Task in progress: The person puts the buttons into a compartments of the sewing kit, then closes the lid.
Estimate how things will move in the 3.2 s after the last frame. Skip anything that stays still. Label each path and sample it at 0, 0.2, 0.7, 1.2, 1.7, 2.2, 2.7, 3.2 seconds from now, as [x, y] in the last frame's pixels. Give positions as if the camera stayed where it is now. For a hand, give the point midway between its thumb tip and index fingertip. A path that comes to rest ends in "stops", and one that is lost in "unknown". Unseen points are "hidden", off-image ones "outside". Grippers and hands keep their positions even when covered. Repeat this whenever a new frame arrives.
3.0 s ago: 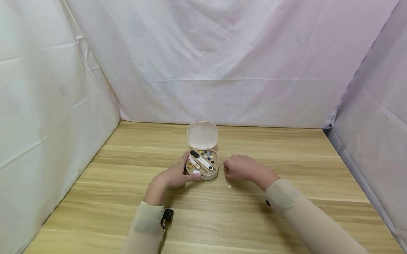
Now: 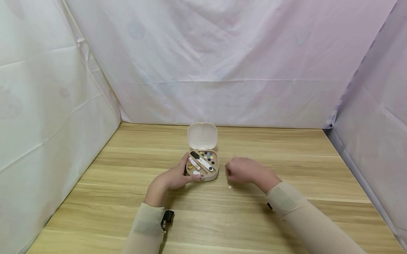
right hand: [232, 178] [232, 178] [232, 178] [231, 174] [223, 163] [215, 160] [216, 160] [225, 159]

